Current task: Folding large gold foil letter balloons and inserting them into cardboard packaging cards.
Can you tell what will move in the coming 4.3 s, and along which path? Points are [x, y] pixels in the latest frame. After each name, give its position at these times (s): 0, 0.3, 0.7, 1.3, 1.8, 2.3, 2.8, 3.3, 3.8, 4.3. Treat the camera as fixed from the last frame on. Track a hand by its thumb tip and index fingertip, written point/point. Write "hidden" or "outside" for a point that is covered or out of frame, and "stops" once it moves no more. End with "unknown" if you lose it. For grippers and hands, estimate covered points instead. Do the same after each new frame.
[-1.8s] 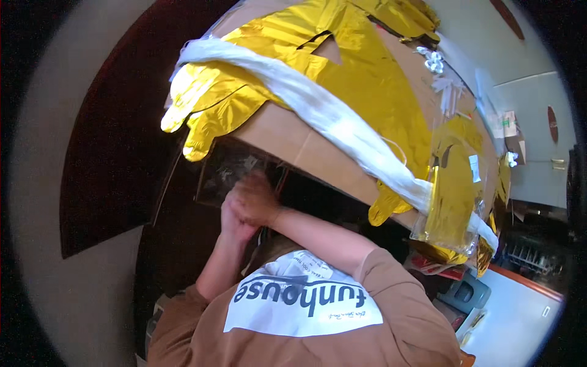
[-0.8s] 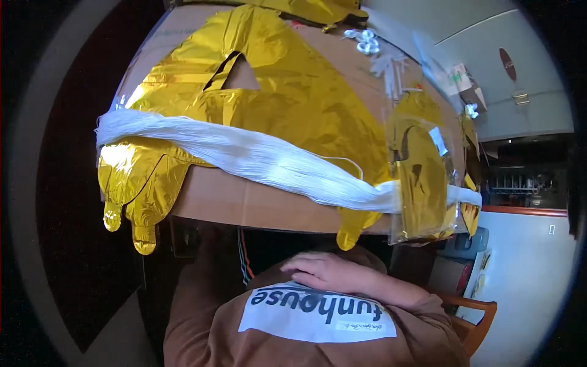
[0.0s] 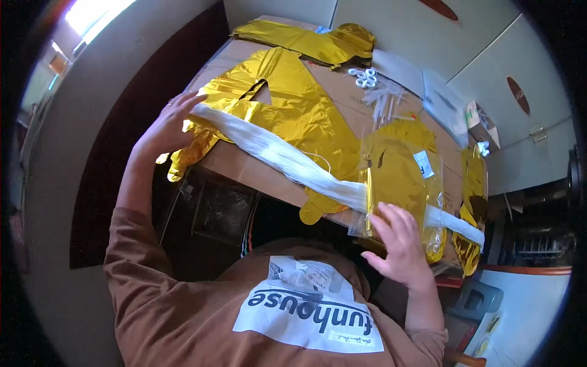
clear plastic bag with white label: [400, 183] [403, 181] [411, 179] [411, 179] [411, 179] [411, 179] [411, 179] [411, 179] [415, 189] [421, 195]
stack of gold foil letter F balloons: [397, 185] [400, 183] [409, 181] [409, 181] [409, 181] [409, 181] [409, 181] [409, 181] [412, 191] [418, 196]
left hand: [188, 132]/[204, 95] [194, 122]/[209, 111] [199, 142]/[189, 94] [197, 169]/[183, 151] [191, 162]/[159, 142] [185, 160]/[179, 139] [183, 155]/[173, 134] [339, 177]/[345, 157] [362, 195]/[377, 172] [374, 198]/[388, 184]
right hand: [369, 255]/[373, 216] [375, 226]/[384, 203] [335, 154]/[350, 127] [328, 127]/[332, 107] [324, 142]/[331, 118] [320, 143]/[327, 123] [312, 146]/[319, 132] [439, 182]/[446, 185] [448, 174]/[449, 181] [429, 244]/[438, 236]

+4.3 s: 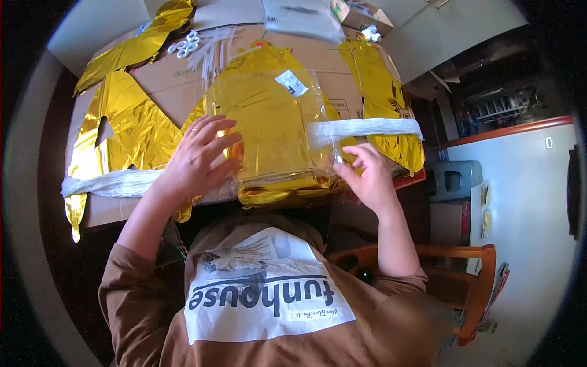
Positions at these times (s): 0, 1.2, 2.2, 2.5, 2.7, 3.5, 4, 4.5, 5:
clear plastic bag with white label: [273, 127] [280, 130] [286, 138] [281, 142] [278, 149] [264, 139] [265, 136] [255, 136] [209, 92]
stack of gold foil letter F balloons: [268, 131] [274, 139] [282, 142] [271, 141] [269, 151] [260, 140] [261, 137] [263, 138] [389, 163]
left hand: [232, 159]/[237, 136] [297, 119]/[308, 106] [268, 145]/[275, 127] [257, 186]/[259, 174] [256, 173]/[252, 166] [269, 180]/[268, 174] [214, 112]/[206, 108] [201, 81]/[199, 68] [138, 70]/[139, 61]
right hand: [335, 168]/[346, 152] [339, 175]/[355, 151] [297, 224]/[312, 217] [304, 222]/[311, 213] [304, 203]/[307, 189] [303, 147]/[313, 130] [289, 153]/[292, 143] [320, 157]/[318, 141] [468, 199]/[446, 145]

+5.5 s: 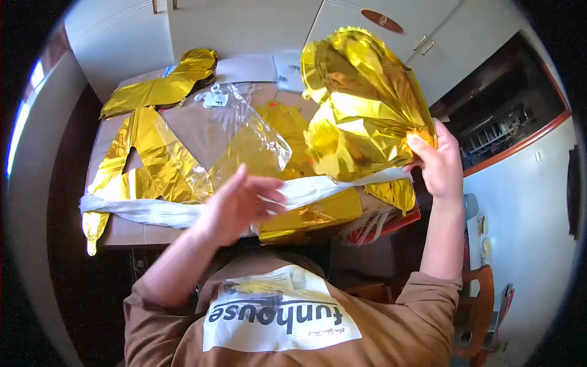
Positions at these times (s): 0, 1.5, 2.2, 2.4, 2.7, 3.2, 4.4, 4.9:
stack of gold foil letter F balloons: [365, 108] [292, 190] [290, 191] [299, 169] [311, 113] [307, 151] [425, 131] [477, 146]
left hand: [238, 165]/[280, 185] [259, 182]/[282, 148] [271, 147]/[278, 153] [282, 132]/[284, 139] [305, 96]/[306, 98] [263, 79]/[266, 80] [331, 105]/[333, 110] [373, 183]/[374, 166]
right hand: [408, 136]/[407, 124] [341, 166]/[340, 149] [345, 184]/[338, 177] [354, 172]/[365, 153] [356, 168]/[336, 149] [353, 179]/[318, 163] [474, 133]/[474, 113] [520, 132]/[530, 136]

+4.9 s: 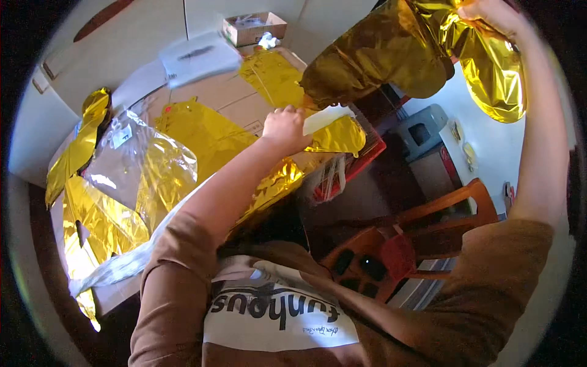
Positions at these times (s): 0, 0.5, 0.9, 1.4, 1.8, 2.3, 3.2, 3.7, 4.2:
long bundle of white strings: [165, 223] [241, 167] [241, 176] [228, 184] [233, 187] [241, 181] [282, 189] [283, 205] [235, 231]
stack of gold foil letter F balloons: [413, 50] [404, 39] [364, 4] [288, 81] [288, 88] [293, 89] [300, 97] [293, 100] [293, 100]
left hand: [304, 137]/[299, 119] [318, 130]/[317, 120] [321, 137]/[321, 128] [320, 140]/[320, 131] [319, 149]/[321, 136] [315, 148]/[331, 119] [312, 136]/[313, 128] [314, 132]/[313, 125] [222, 183]/[214, 166]
right hand: [466, 19]/[481, 22] [445, 16]/[459, 19] outside [319, 109]/[316, 105] [316, 117]/[313, 113] [346, 121]/[345, 114] [352, 140]/[342, 136] [397, 175]/[394, 171] [420, 195]/[419, 200]

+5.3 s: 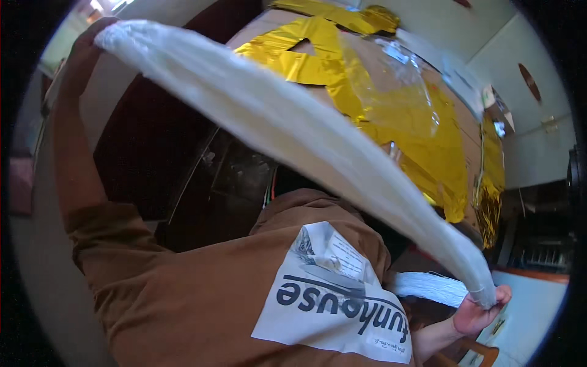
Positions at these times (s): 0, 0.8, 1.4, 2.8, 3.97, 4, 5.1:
long bundle of white strings: [316, 142] [284, 236] [332, 216] stops
clear plastic bag with white label: [390, 87] [390, 87] [390, 87] [330, 154] hidden hidden hidden
wide tapered gold foil balloon: [427, 142] [427, 142] [427, 142] [427, 142] [427, 142] [427, 142] [412, 129]
left hand: [111, 37]/[119, 23] [140, 166]/[143, 157] [237, 194]/[239, 185] [319, 130]/[362, 135] [339, 94]/[342, 86] [342, 98]/[346, 88] [318, 98]/[323, 81]
right hand: [505, 303]/[507, 301] [473, 272]/[467, 267] [403, 269]/[404, 281] [346, 154]/[349, 136] [430, 134]/[440, 122] [431, 136]/[440, 124] [439, 105]/[447, 99]

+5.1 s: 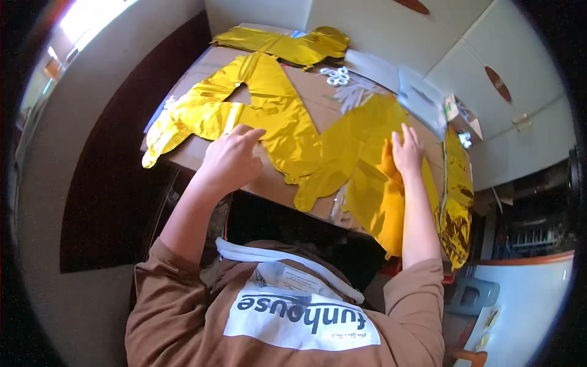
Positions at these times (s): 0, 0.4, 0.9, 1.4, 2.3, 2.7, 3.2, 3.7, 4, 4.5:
wide tapered gold foil balloon: [367, 161] [379, 158] [379, 158] [379, 158] [379, 158] [376, 164] [384, 169] [378, 166] [375, 168] [393, 174]
left hand: [253, 157]/[259, 135] [189, 210]/[187, 210] [213, 216]/[211, 218] [204, 219]/[203, 222] [180, 146]/[172, 111] [298, 154]/[313, 129] [346, 177]/[360, 155] [347, 174]/[361, 155] [347, 173]/[360, 154] [355, 166]/[365, 150]
right hand: [394, 134]/[404, 125] [376, 176]/[377, 160] [373, 191]/[375, 174] [351, 159]/[349, 150] [287, 127]/[298, 111] [406, 139]/[418, 129] [413, 146]/[420, 146] [406, 133]/[411, 135] [402, 136]/[408, 138] [454, 167]/[456, 165]

